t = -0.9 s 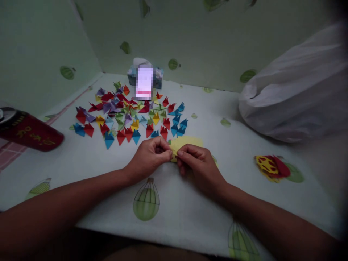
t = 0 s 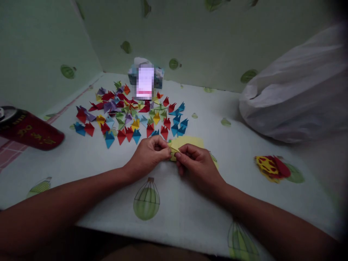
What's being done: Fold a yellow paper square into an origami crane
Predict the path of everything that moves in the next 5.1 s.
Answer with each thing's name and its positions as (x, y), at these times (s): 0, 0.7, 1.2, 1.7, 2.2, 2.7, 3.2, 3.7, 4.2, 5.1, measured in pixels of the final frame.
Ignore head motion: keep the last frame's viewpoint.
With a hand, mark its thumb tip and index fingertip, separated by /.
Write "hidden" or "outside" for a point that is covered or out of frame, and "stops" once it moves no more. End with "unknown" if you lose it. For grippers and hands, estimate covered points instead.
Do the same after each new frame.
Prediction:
folded yellow origami paper: (173, 149) (174, 149) (175, 149) (174, 149) (175, 148) (176, 150) (176, 152) (177, 155) (176, 157) (175, 150)
left hand: (171, 152)/(167, 151) (170, 151)/(166, 151) (174, 152)/(167, 152) (175, 150)/(166, 142) (176, 149)/(173, 142) (176, 151)/(174, 143) (176, 152)/(175, 144) (177, 153)/(176, 146) (176, 155)/(175, 148) (173, 147)/(170, 142)
right hand: (174, 153)/(178, 160) (172, 154)/(177, 160) (175, 153)/(180, 161) (177, 152)/(179, 159) (176, 153)/(180, 160) (178, 148)/(179, 159) (178, 148)/(180, 162) (177, 152)/(180, 165) (177, 154)/(183, 169) (177, 150)/(180, 160)

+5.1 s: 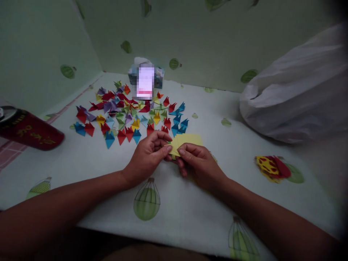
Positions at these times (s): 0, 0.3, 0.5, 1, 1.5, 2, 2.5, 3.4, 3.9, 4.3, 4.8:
left hand: (174, 147)/(170, 142) (174, 148)/(171, 143) (174, 148)/(170, 145) (174, 147)/(169, 144) (175, 149)/(170, 144) (178, 150)/(173, 156) (177, 149)/(173, 157) (178, 150)/(170, 157) (178, 148)/(169, 155) (174, 143)/(168, 152) (174, 144)/(172, 144)

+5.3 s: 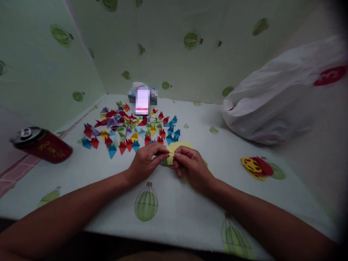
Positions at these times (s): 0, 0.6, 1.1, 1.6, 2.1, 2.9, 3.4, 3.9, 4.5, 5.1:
left hand: (169, 154)/(169, 154) (170, 157)/(169, 156) (170, 157)/(172, 149) (170, 158)/(171, 150) (170, 158)/(172, 151) (171, 159)/(171, 158) (169, 157)/(166, 158) (169, 156)/(165, 158) (173, 158)/(170, 159) (167, 158)/(165, 162)

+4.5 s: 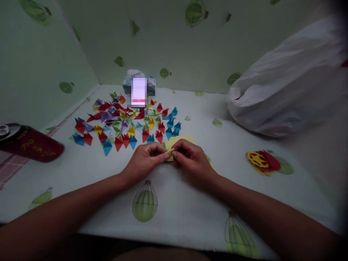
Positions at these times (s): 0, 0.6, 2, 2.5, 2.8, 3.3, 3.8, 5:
right hand: (171, 153)/(176, 155) (172, 154)/(173, 156) (172, 149)/(175, 153) (169, 152)/(174, 156) (169, 155)/(173, 161) (168, 157)/(171, 162) (170, 151)/(171, 161) (169, 154)/(172, 159)

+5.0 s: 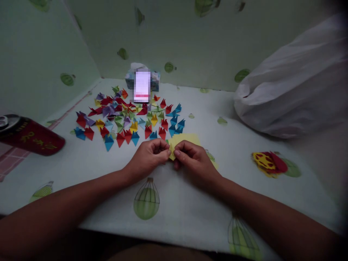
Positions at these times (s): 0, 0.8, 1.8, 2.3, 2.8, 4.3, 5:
right hand: (173, 151)/(176, 157) (175, 154)/(177, 159) (175, 156)/(178, 161) (175, 156)/(176, 162) (176, 155)/(174, 159) (175, 149)/(178, 156) (181, 144)/(182, 155)

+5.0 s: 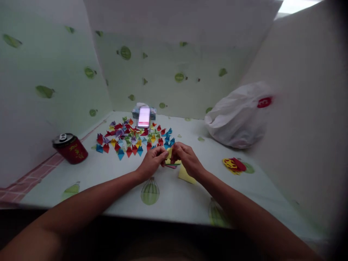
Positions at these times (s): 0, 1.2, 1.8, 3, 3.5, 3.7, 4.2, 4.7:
left hand: (171, 152)/(167, 157) (169, 155)/(168, 155) (170, 157)/(169, 157) (169, 159)/(167, 160) (168, 162)/(170, 159) (169, 162)/(170, 157) (169, 160)/(170, 158) (167, 160)/(168, 160)
right hand: (172, 145)/(173, 154) (170, 156)/(172, 157) (171, 156)/(172, 158) (170, 158)/(172, 157) (169, 159)/(171, 158) (170, 159)/(172, 158) (169, 160)/(172, 162) (170, 160)/(170, 163)

